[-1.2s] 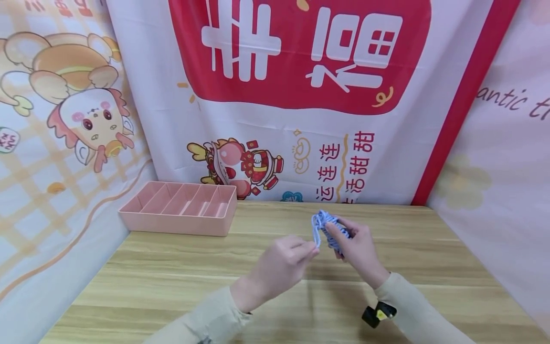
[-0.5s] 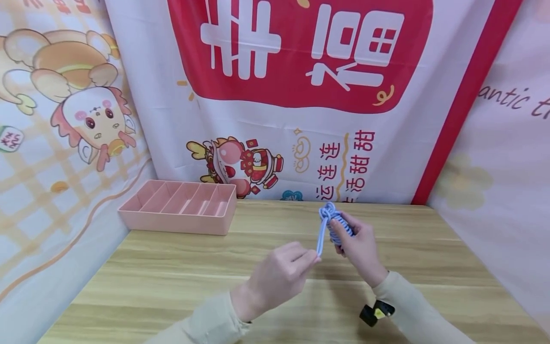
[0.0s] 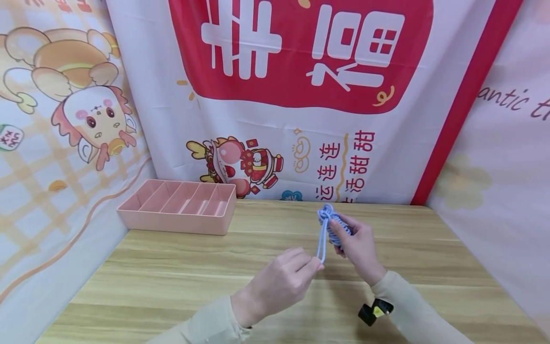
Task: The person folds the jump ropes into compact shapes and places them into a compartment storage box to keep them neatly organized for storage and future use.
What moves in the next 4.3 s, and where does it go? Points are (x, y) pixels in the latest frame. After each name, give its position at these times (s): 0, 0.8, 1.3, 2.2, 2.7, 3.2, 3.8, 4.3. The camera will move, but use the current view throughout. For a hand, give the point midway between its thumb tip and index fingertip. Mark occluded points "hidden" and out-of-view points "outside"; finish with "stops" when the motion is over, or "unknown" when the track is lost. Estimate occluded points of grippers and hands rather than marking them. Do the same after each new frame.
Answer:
bundled blue jump rope: (337, 228) (337, 230) (322, 239) (325, 242) (322, 238) (320, 240) (315, 242) (307, 233)
left hand: (317, 265) (280, 224) (270, 203) (280, 228) (311, 245) (317, 251) (312, 250) (307, 241)
right hand: (326, 217) (328, 222) (315, 236) (320, 236) (319, 232) (317, 236) (312, 237) (317, 233)

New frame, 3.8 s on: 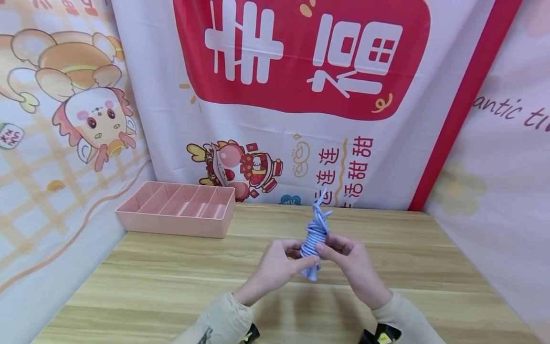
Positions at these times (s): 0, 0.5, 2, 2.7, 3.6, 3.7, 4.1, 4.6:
bundled blue jump rope: (315, 245) (307, 235) (214, 203) (217, 199) (220, 200) stops
left hand: (312, 253) (307, 244) (210, 210) (211, 200) (216, 204) (214, 204) (210, 209) (210, 212)

